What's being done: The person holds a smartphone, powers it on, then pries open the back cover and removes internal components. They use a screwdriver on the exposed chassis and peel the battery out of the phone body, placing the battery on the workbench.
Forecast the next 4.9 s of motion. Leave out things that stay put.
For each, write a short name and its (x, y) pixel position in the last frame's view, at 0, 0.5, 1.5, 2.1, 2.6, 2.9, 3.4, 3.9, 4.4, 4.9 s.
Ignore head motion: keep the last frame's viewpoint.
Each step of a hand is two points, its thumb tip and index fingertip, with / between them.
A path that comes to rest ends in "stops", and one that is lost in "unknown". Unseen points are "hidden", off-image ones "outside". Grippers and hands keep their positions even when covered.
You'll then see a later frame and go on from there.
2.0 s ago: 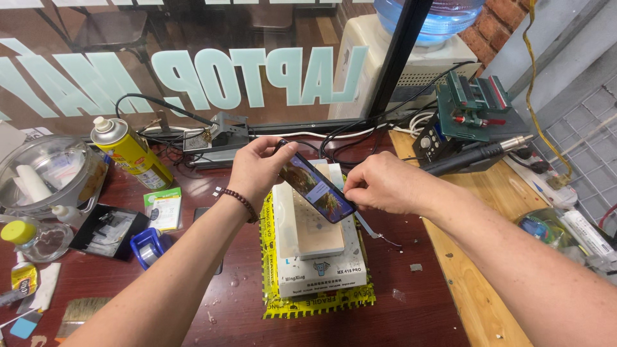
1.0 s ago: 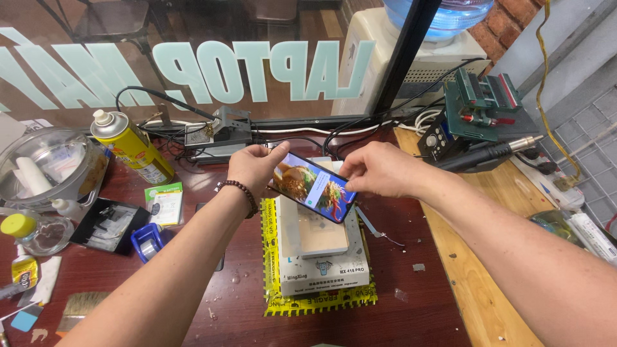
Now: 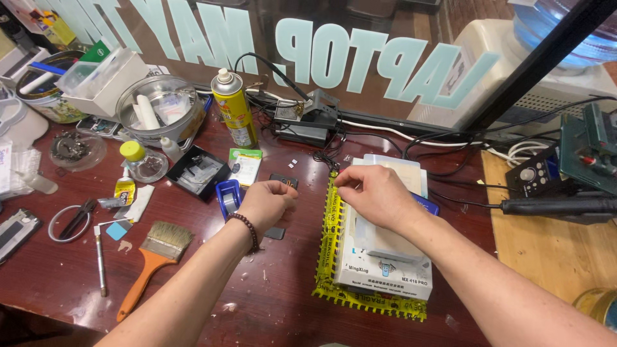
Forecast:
black smartphone: (427, 205) (427, 205) (427, 205) (427, 205) (401, 206) (392, 205) (383, 203) stops
left hand: (296, 201)/(295, 198) (326, 182)/(331, 176) (336, 230)/(335, 224) (328, 225)/(326, 216) (332, 186)/(330, 184) (322, 185)/(329, 183) (316, 185)/(317, 189) (272, 213)/(271, 217) (270, 209)/(271, 212) (295, 218)/(297, 224)
right hand: (341, 189)/(337, 184) (458, 211)/(456, 211) (407, 230)/(405, 230) (411, 228)/(411, 229) (420, 197)/(412, 202) (420, 197)/(413, 200) (420, 198)/(412, 201) (422, 198)/(414, 201) (425, 201)/(417, 204) (428, 208)/(420, 205)

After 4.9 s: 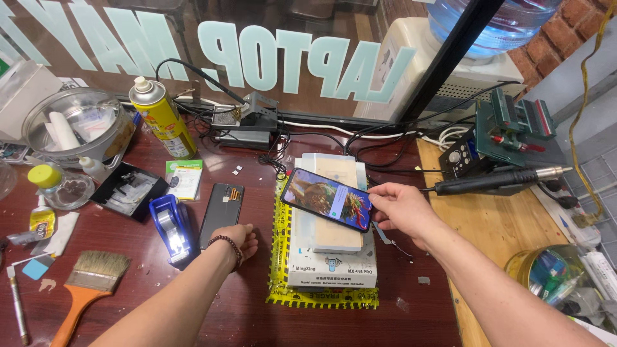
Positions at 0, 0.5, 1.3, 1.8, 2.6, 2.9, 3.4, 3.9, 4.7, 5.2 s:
left hand: (250, 225)/(252, 231) (258, 217)/(260, 221) (133, 215)/(138, 205) outside outside outside outside outside outside outside
right hand: (371, 199)/(365, 196) (366, 179)/(366, 167) (143, 208)/(143, 206) (1, 211)/(13, 208) outside/(2, 190) outside outside outside outside outside

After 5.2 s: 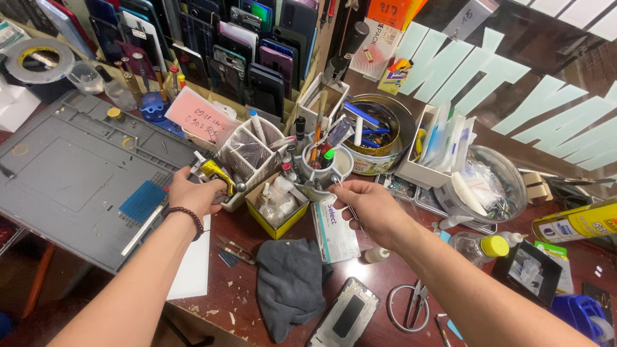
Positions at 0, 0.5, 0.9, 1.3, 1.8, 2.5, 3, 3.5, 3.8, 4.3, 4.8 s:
metal tweezers: (351, 208) (361, 210) (366, 207) (377, 213) (398, 227) (432, 270) (534, 332) outside outside outside outside
yellow glue tube with white nozzle: (214, 171) (232, 177) (219, 164) (213, 170) (208, 149) (215, 158) (215, 158) hidden hidden hidden hidden
left hand: (222, 187)/(191, 171) (235, 198)/(221, 185) (231, 189)/(204, 163) (226, 193)/(194, 152) (223, 161)/(194, 146) (290, 157)/(283, 142) (415, 241)/(411, 239) (503, 287)/(497, 284) (592, 311)/(585, 309) outside/(616, 325) outside
right hand: (335, 189)/(332, 197) (346, 188)/(342, 196) (355, 187)/(350, 193) (367, 194)/(361, 197) (386, 204)/(379, 207) (421, 250)/(409, 253) (525, 311)/(505, 302) (585, 346)/(568, 334) outside outside outside

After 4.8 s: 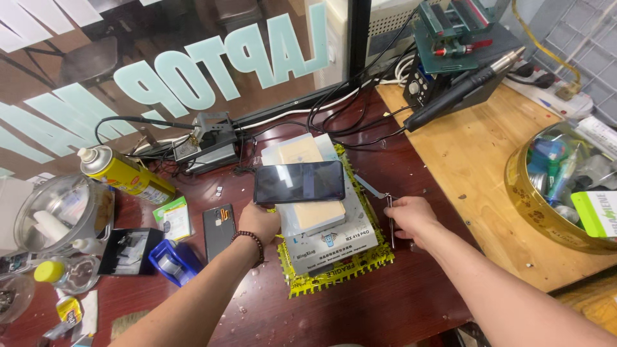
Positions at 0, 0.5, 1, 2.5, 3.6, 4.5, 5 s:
black smartphone: (299, 182) (299, 182) (299, 182) (312, 187) stops
metal tweezers: (391, 220) (380, 217) (372, 227) stops
small thin metal pry blade: hidden hidden (287, 176) (333, 165) stops
left hand: (287, 214)/(278, 209) (279, 219)/(277, 219) (275, 175)/(274, 173) (302, 186)/(285, 181) (305, 182)/(287, 180) stops
right hand: (385, 211)/(385, 210) (374, 216)/(382, 211) (302, 173)/(295, 165) (341, 169)/(340, 163) (342, 171)/(342, 166) (347, 163)/(345, 159) (344, 165)/(342, 161)

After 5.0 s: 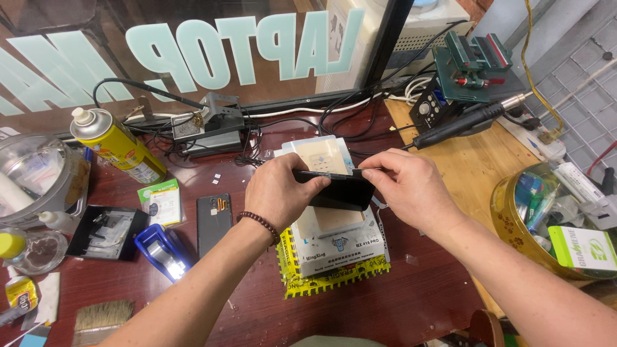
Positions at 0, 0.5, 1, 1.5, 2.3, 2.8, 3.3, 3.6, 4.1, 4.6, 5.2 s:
small thin metal pry blade: (358, 173) (357, 173) (356, 174) (355, 172) (357, 171) (357, 171) (358, 174) (354, 182) (353, 179) (349, 160) hidden
right hand: (368, 173)/(365, 168) (366, 174)/(366, 166) (365, 178)/(364, 169) (364, 173)/(364, 167) (366, 172)/(364, 166) (366, 174)/(364, 167) (365, 177)/(364, 170) (365, 193)/(362, 179) (362, 188)/(359, 179) (351, 166)/(347, 158) (359, 168)/(352, 170)

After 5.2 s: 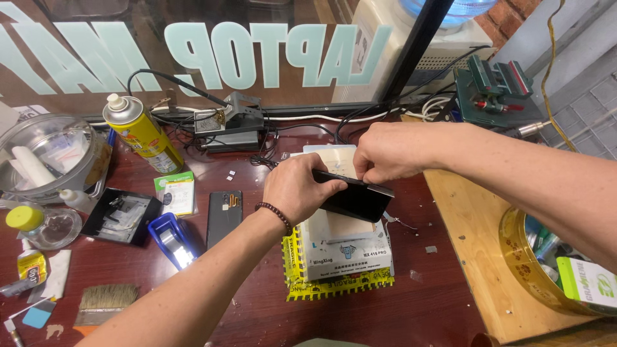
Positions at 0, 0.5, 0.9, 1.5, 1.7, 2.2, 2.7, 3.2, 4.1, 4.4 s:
black smartphone: (351, 197) (350, 196) (341, 192) (340, 173) (356, 153) (346, 163) (342, 167) (339, 156) (342, 143) (341, 142)
small thin metal pry blade: hidden hidden hidden hidden hidden (368, 132) (359, 144) (360, 120) (365, 127) (366, 124)
left hand: (342, 188)/(321, 176) (339, 188)/(319, 176) (328, 185)/(319, 179) (330, 171)/(320, 146) (351, 147)/(340, 116) (357, 152)/(346, 128) (356, 164)/(356, 118) (359, 152)/(351, 103) (359, 159)/(357, 80) (358, 155)/(357, 80)
right hand: (374, 178)/(366, 180) (359, 177)/(357, 177) (354, 173)/(350, 173) (321, 138)/(308, 131) (358, 104)/(349, 96) (380, 139)/(372, 125) (369, 150)/(362, 138) (363, 131)/(359, 113) (371, 135)/(365, 125) (373, 130)/(369, 120)

